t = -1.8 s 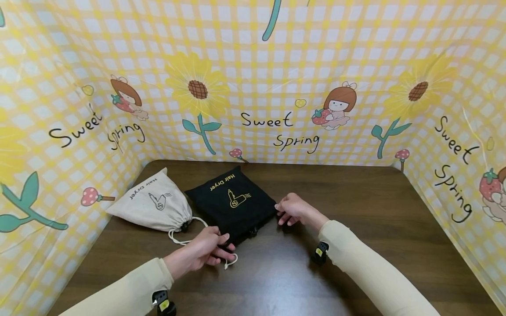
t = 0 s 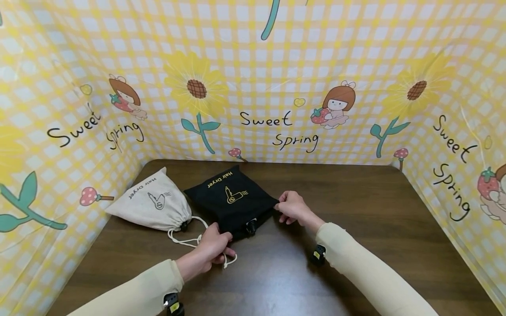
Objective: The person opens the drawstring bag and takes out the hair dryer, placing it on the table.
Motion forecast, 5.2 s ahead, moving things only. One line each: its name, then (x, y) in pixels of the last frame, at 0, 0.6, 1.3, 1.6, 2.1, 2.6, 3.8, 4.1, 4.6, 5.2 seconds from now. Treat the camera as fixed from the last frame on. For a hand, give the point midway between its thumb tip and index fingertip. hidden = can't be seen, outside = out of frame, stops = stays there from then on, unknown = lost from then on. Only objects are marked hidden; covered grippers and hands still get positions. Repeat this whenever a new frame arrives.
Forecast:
black drawstring bag: (232, 201) (231, 201) (232, 202) (231, 201) (232, 201) (232, 202) (239, 203) stops
white hair dryer with black cord: (251, 226) (251, 226) (251, 226) (251, 226) (251, 226) (251, 226) (270, 221) stops
left hand: (222, 233) (227, 222) (221, 227) (219, 227) (213, 232) (224, 232) (245, 233) (228, 220) (201, 182) (200, 187)
right hand: (268, 205) (267, 205) (267, 205) (267, 205) (268, 204) (269, 204) (266, 219) (266, 220) stops

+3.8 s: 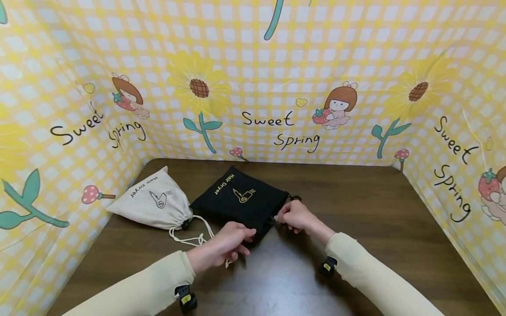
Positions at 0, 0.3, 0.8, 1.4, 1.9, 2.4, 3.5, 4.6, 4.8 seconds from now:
left hand: (246, 233) (229, 219) (203, 182) (201, 186) stops

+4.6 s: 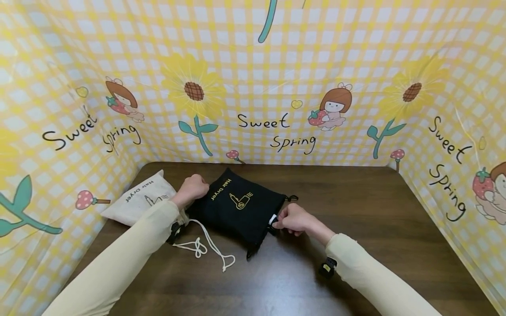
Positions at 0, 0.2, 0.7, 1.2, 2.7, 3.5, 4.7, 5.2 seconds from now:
right hand: (268, 226) (268, 226) (270, 226) (273, 229) (269, 223) (264, 216) (264, 209) (265, 214)

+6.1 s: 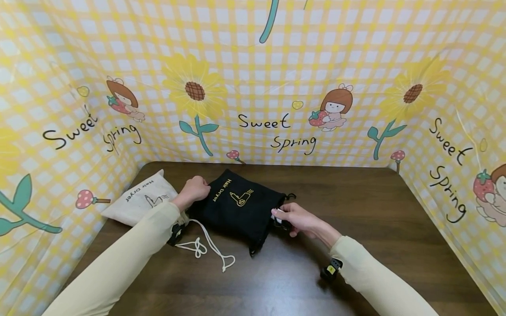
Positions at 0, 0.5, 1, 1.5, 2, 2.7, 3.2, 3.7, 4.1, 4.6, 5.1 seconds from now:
right hand: (265, 215) (269, 216) (270, 217) (273, 218) (274, 219) (276, 219) (277, 220) (278, 220) stops

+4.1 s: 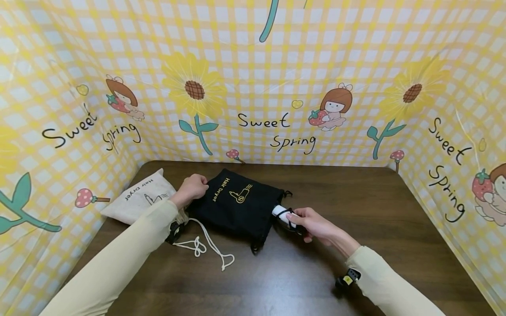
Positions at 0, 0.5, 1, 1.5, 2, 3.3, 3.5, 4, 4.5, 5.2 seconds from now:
right hand: (279, 219) (281, 219) (281, 219) (282, 219) (283, 218) (287, 219) (288, 218) (289, 219) stops

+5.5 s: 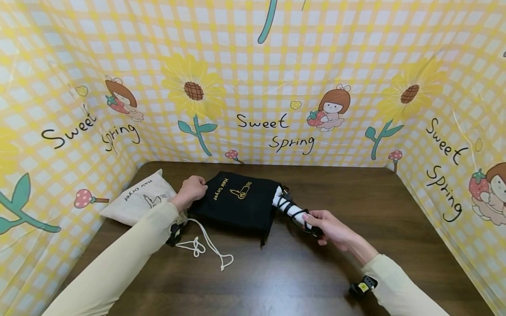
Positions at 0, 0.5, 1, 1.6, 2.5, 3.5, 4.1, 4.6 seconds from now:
white hair dryer with black cord: (289, 207) (290, 205) (291, 204) (291, 202) (294, 198) (297, 195) (301, 192) (305, 190)
right hand: (293, 219) (295, 218) (297, 218) (300, 219) (303, 216) (307, 215) (312, 211) (317, 210)

